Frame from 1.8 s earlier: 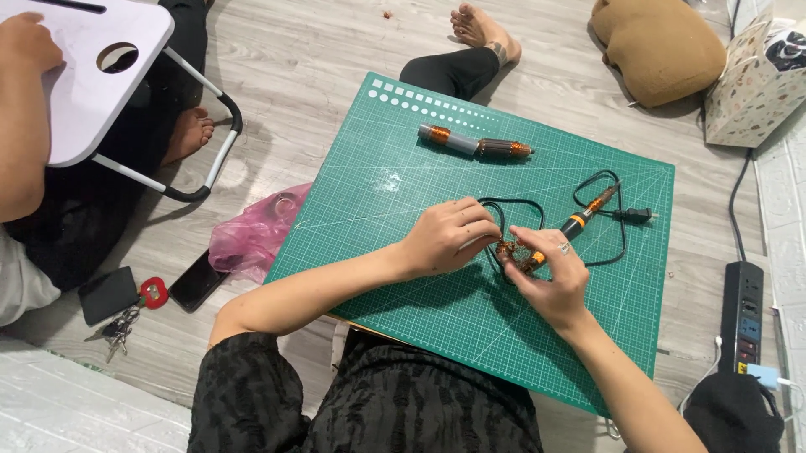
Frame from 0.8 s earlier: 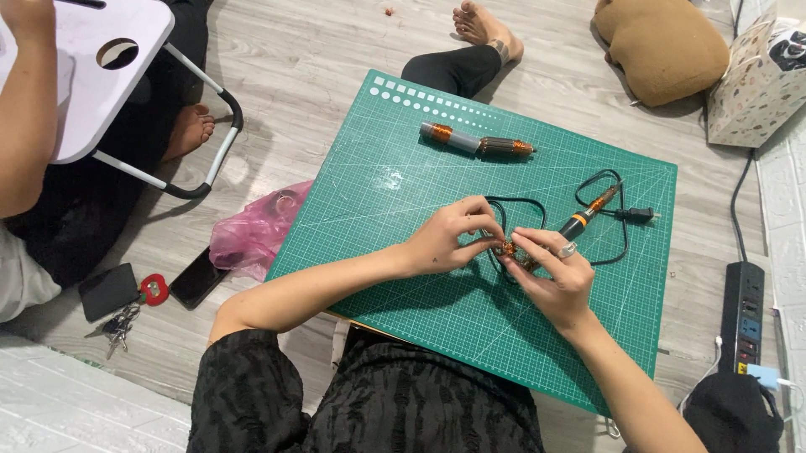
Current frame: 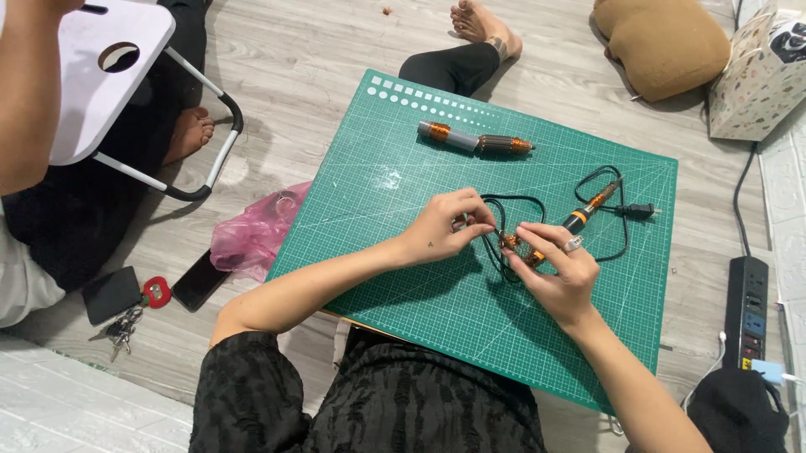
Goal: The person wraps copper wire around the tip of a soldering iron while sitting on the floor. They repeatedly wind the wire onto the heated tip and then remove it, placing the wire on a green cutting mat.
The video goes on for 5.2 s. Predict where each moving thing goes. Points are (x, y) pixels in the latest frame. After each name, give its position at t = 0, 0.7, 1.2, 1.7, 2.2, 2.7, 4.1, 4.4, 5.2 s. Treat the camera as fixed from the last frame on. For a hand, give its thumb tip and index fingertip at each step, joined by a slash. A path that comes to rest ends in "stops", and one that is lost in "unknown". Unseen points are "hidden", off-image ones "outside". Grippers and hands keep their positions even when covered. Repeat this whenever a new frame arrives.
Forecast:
left hand: (491, 226)/(494, 225) (492, 229)/(496, 225) (491, 231)/(487, 234) (492, 237)/(496, 240) (491, 237)/(494, 233) (493, 237)/(494, 223) (488, 213)/(499, 214) (492, 217)/(501, 218) (505, 235)/(511, 225)
right hand: (510, 249)/(519, 229) (511, 248)/(517, 229) (512, 248)/(519, 230) (506, 249)/(512, 230) (504, 251)/(508, 231) (502, 250)/(502, 232) (516, 243)/(535, 211) (517, 243)/(533, 230) (504, 247)/(522, 221)

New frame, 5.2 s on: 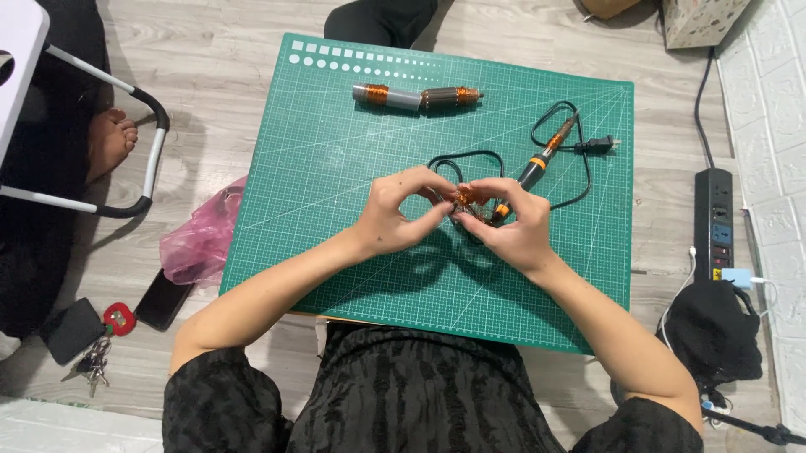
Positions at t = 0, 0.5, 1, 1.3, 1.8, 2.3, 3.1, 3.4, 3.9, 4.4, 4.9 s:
tangled bundle of thin copper wire: (463, 201) (449, 191) (448, 191) (442, 187) (394, 145) (384, 144) (352, 120) (316, 105) (275, 100) (249, 78) (254, 79)
left hand: (452, 202)/(456, 190) (447, 192)/(449, 182) (441, 186)/(447, 181) (432, 173)/(443, 169) (383, 118)/(401, 115) (378, 125)/(393, 121) (343, 100)/(360, 97) (312, 96)/(325, 81) (266, 82)/(280, 68) (239, 68)/(249, 53) (248, 69)/(248, 50)
right hand: (456, 213)/(469, 184) (461, 199)/(461, 197) (462, 204)/(459, 206) (473, 222)/(468, 231) (490, 246)/(481, 250) (501, 222)/(475, 218) (526, 238)/(495, 241) (594, 300)/(552, 273) (751, 313)/(737, 338) (656, 305)/(630, 274) (713, 320)/(695, 328)

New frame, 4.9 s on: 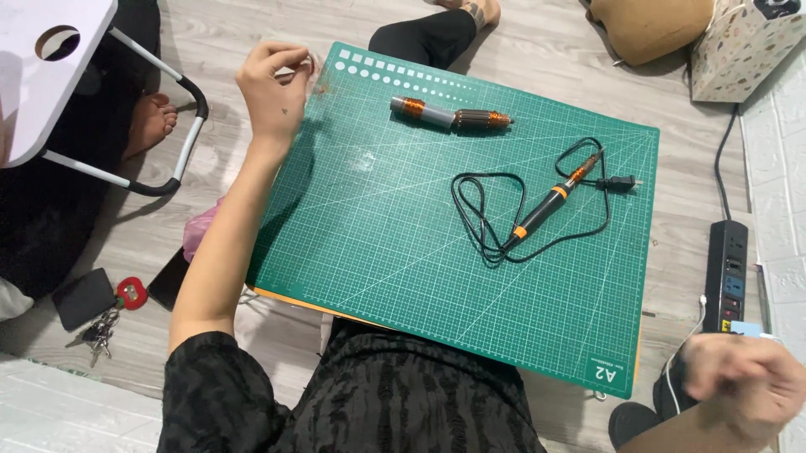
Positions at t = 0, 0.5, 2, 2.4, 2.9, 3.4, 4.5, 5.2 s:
tangled bundle of thin copper wire: (316, 78) (348, 109) (437, 145) (438, 143) (435, 148) (349, 84) (132, 75) (392, 110)
left hand: (305, 68)/(309, 51) (328, 101)/(348, 77) (434, 147)/(445, 133) (433, 143)/(438, 122) (434, 149)/(435, 128) (351, 85)/(346, 70) (97, 45)/(91, 37) (385, 119)/(381, 85)
right hand: (739, 364)/(719, 370) (739, 282)/(725, 286) (462, 151)/(455, 150) (474, 163)/(447, 157) (469, 182)/(434, 172) (626, 267)/(592, 270) (659, 296)/(651, 284) (595, 252)/(601, 212)

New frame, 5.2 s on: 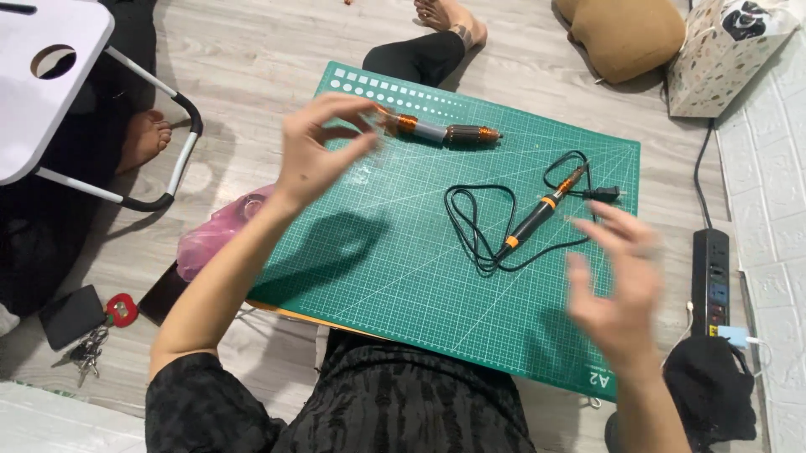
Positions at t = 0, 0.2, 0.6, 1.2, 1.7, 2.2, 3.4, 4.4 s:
tangled bundle of thin copper wire: (384, 126) (430, 153) (444, 185) (449, 197) (448, 203) (452, 213) (462, 217) (463, 221)
left hand: (378, 134)/(374, 103) (427, 166)/(427, 133) (438, 194)/(441, 174) (441, 205)/(446, 189) (439, 210)/(449, 195) (444, 219)/(454, 207) (453, 218)/(447, 193) (457, 224)/(454, 199)
right hand: (579, 258)/(582, 220) (477, 233)/(482, 190) (476, 212)/(471, 208) (476, 216)/(473, 210) (484, 215)/(467, 209) (471, 223)/(464, 220) (472, 216)/(471, 220) (470, 228)/(479, 229)

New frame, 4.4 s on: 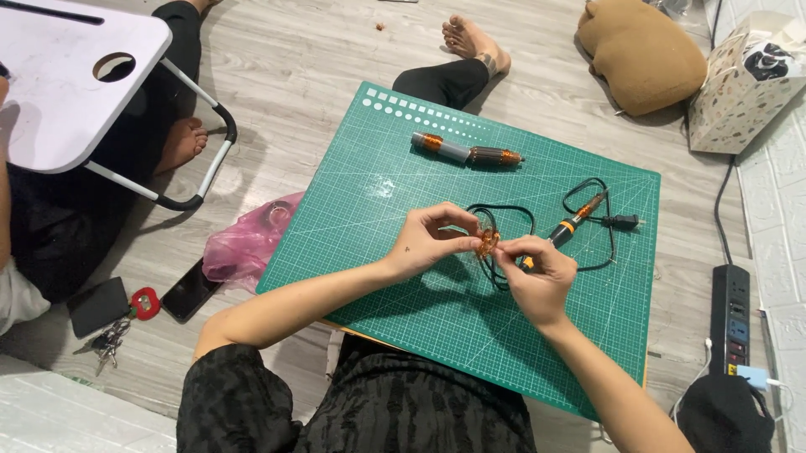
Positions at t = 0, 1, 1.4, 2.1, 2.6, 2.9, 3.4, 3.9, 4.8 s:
tangled bundle of thin copper wire: (486, 242) (469, 231) (477, 232) (475, 226) (478, 220) (475, 218) (476, 220) (477, 223) (486, 235)
left hand: (480, 244)/(478, 219) (469, 219)/(467, 210) (473, 225)/(472, 210) (475, 222)/(475, 219) (465, 213)/(465, 214) (465, 212)/(465, 212) (470, 216)/(468, 218) (472, 218)/(470, 216) (482, 234)/(476, 218)
right hand: (493, 248)/(502, 250) (493, 239)/(496, 236) (492, 237)/(494, 237) (522, 222)/(525, 215) (496, 239)/(499, 226) (503, 229)/(498, 223) (511, 232)/(510, 227) (501, 242)/(499, 241) (493, 236)/(492, 240)

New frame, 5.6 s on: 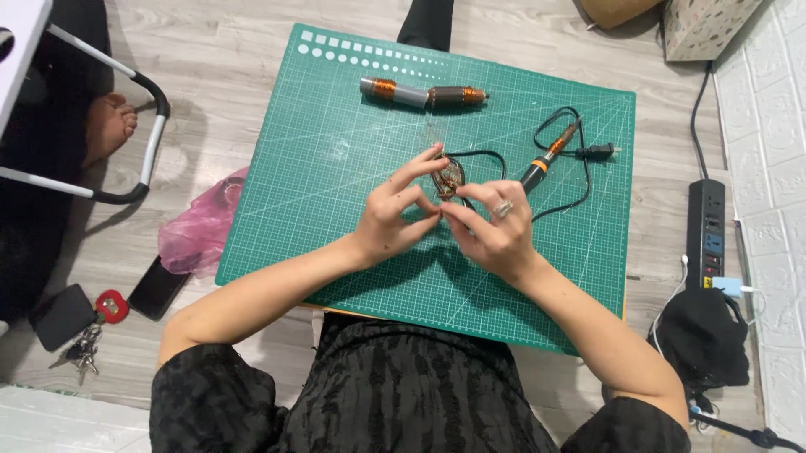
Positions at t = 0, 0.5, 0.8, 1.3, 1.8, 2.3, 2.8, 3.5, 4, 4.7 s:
tangled bundle of thin copper wire: (447, 182) (450, 174) (449, 169) (418, 132) (410, 129) (355, 77) (330, 61) (296, 67) (247, 49) (244, 47)
left hand: (448, 207)/(435, 208) (444, 194)/(439, 200) (444, 185)/(442, 193) (413, 149)/(412, 154) (411, 148)/(416, 143) (357, 94)/(365, 91) (330, 77)/(335, 71) (302, 86)/(305, 86) (249, 54)/(252, 52) (254, 50)/(245, 56)
right hand: (447, 208)/(443, 205) (448, 224)/(449, 224) (458, 212)/(444, 217) (452, 257)/(456, 258) (450, 240)/(431, 260) (451, 248)/(430, 244) (478, 244)/(451, 247) (557, 382)/(526, 379) (703, 416)/(691, 438) (680, 401)/(680, 408)

